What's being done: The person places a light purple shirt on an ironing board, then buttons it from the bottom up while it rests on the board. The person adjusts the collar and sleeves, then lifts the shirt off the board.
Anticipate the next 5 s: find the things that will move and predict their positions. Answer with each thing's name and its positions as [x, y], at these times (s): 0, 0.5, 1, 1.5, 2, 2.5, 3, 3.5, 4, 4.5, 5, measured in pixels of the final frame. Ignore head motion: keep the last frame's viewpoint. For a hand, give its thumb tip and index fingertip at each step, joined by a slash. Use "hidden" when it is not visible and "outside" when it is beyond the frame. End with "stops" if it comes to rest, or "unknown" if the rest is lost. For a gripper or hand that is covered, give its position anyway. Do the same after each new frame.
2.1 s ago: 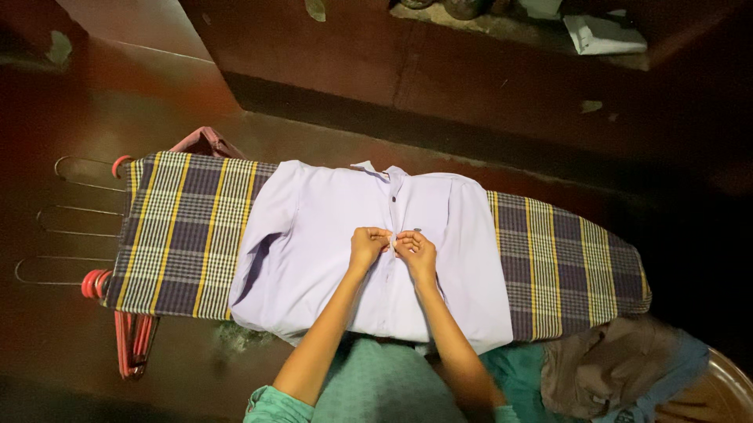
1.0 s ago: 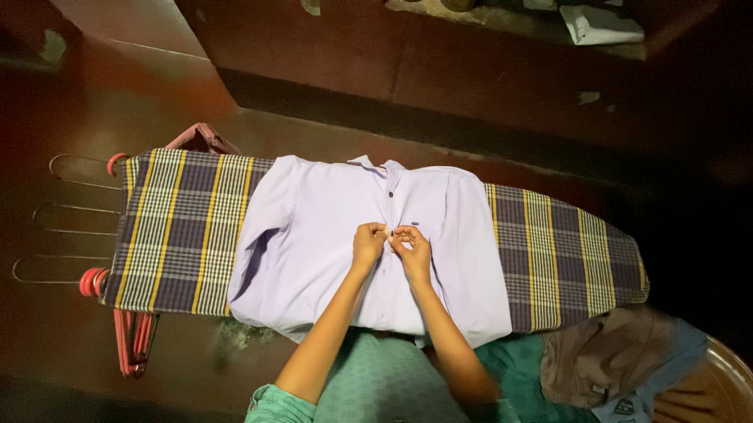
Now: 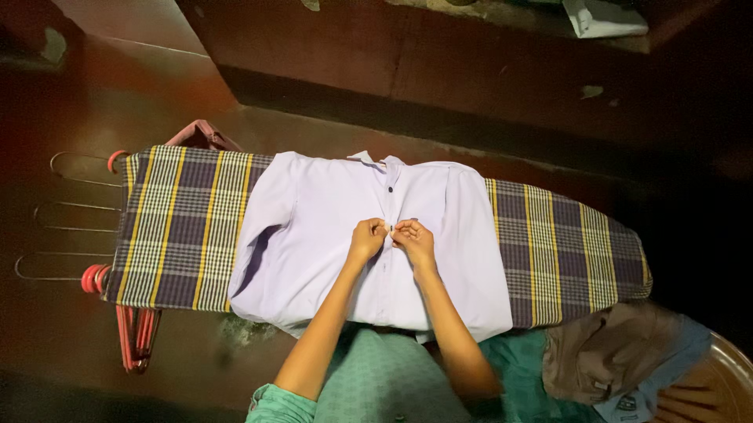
left hand: [384, 228]/[384, 228] [383, 227]/[382, 224] [378, 242]/[380, 237] [378, 284]/[379, 268] [381, 279]/[379, 273] [393, 276]/[391, 275] [389, 274]/[389, 275] stops
right hand: [394, 232]/[396, 228] [393, 228]/[393, 228] [397, 241]/[397, 237] [384, 288]/[392, 270] [403, 277]/[412, 278] [403, 280]/[408, 278] [398, 279]/[402, 278] [399, 274]/[393, 279] [392, 278]/[392, 272] [387, 280]/[391, 272] [387, 281]/[391, 275]

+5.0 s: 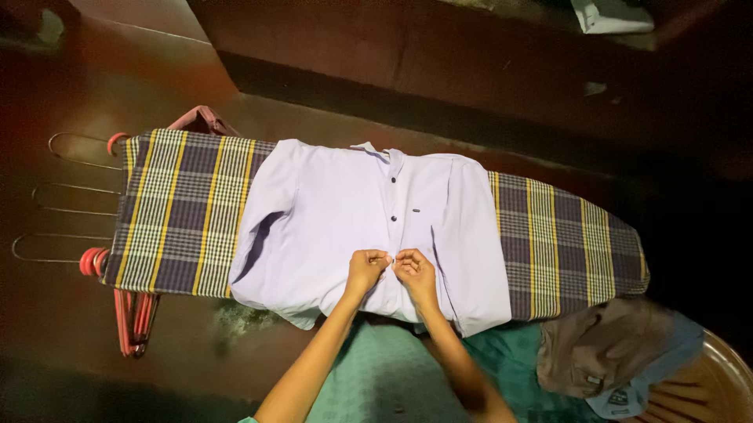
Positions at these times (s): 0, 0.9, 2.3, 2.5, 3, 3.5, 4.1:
left hand: [390, 258]/[390, 259] [387, 255]/[385, 255] [395, 298]/[393, 295] [408, 296]/[405, 293] [408, 295]/[405, 288] [405, 295]/[400, 288] [402, 295]/[404, 290]
right hand: [394, 265]/[398, 259] [397, 259]/[396, 258] [412, 296]/[420, 296] [420, 296]/[426, 294] [416, 296]/[419, 293] [416, 297]/[412, 295] [411, 299]/[414, 293]

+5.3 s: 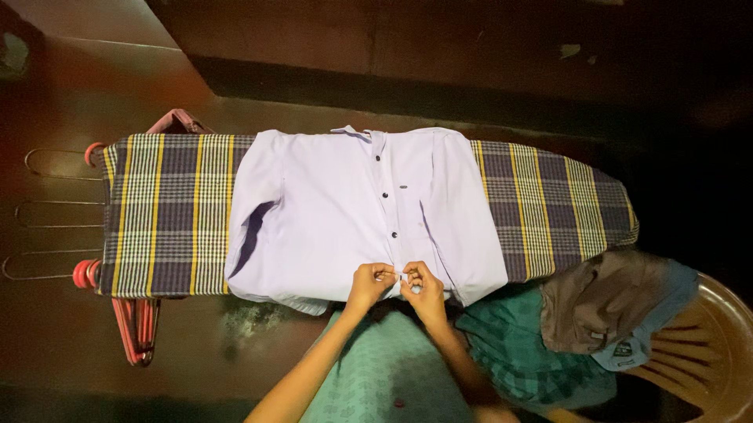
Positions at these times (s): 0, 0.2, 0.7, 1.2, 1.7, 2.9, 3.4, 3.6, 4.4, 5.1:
light purple button-up shirt: [367, 216] [367, 216] [366, 216] [362, 217] [364, 219] [371, 226] [386, 230] [377, 217] [377, 220] [371, 214]
left hand: [394, 276]/[392, 273] [394, 277]/[391, 276] [393, 279]/[394, 276] [384, 274]/[381, 269] [292, 273]/[256, 255] [264, 250]/[267, 252] [224, 153]/[235, 156] [241, 144]/[246, 146] [251, 234]/[247, 242] [339, 236]/[339, 233]
right hand: [401, 282]/[405, 271] [402, 282]/[406, 271] [402, 282]/[407, 273] [405, 273]/[403, 269] [452, 265]/[475, 235] [469, 249]/[471, 248] [526, 177]/[519, 173] [487, 155]/[490, 152] [487, 213]/[485, 210] [392, 237]/[400, 234]

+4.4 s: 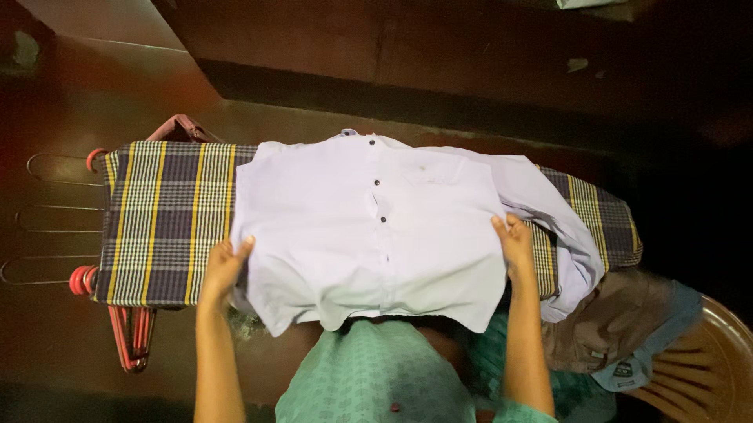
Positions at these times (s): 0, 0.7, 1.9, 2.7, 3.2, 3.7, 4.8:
left hand: [254, 241]/[250, 249] [342, 243]/[342, 239] [257, 288]/[249, 290] [330, 263]/[329, 254] [363, 268]/[362, 267] [375, 278]/[370, 268] [377, 246]/[377, 247]
right hand: [492, 218]/[489, 215] [395, 244]/[403, 240] [377, 238]/[385, 233] [380, 239]/[383, 237] [384, 237]/[387, 235] [386, 244]/[389, 243] [381, 248]/[385, 245]

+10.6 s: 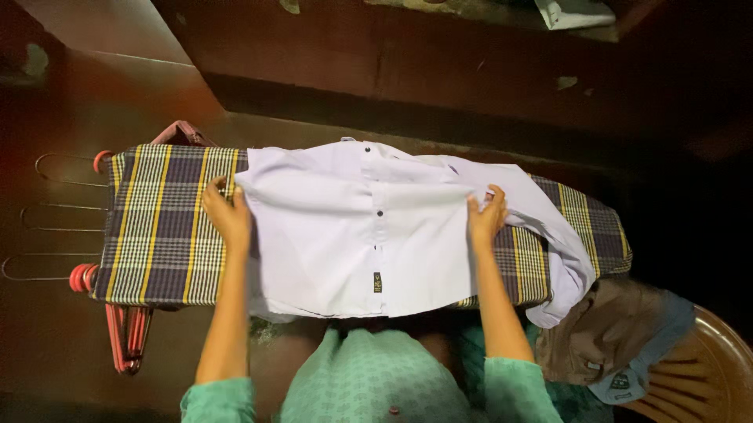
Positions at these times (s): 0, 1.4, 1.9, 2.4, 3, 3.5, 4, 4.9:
left hand: [240, 188]/[228, 180] [378, 252]/[378, 256] [378, 251]/[379, 252] [376, 251]/[379, 249] [374, 251]/[372, 249] [376, 254]/[372, 251] [327, 250]/[311, 232] [263, 174]/[263, 183]
right hand: [474, 196]/[490, 189] [391, 252]/[392, 251] [390, 253]/[385, 252] [385, 254]/[386, 253] [384, 253]/[382, 251] [383, 252]/[383, 250] [429, 240]/[445, 228] [493, 183]/[495, 180]

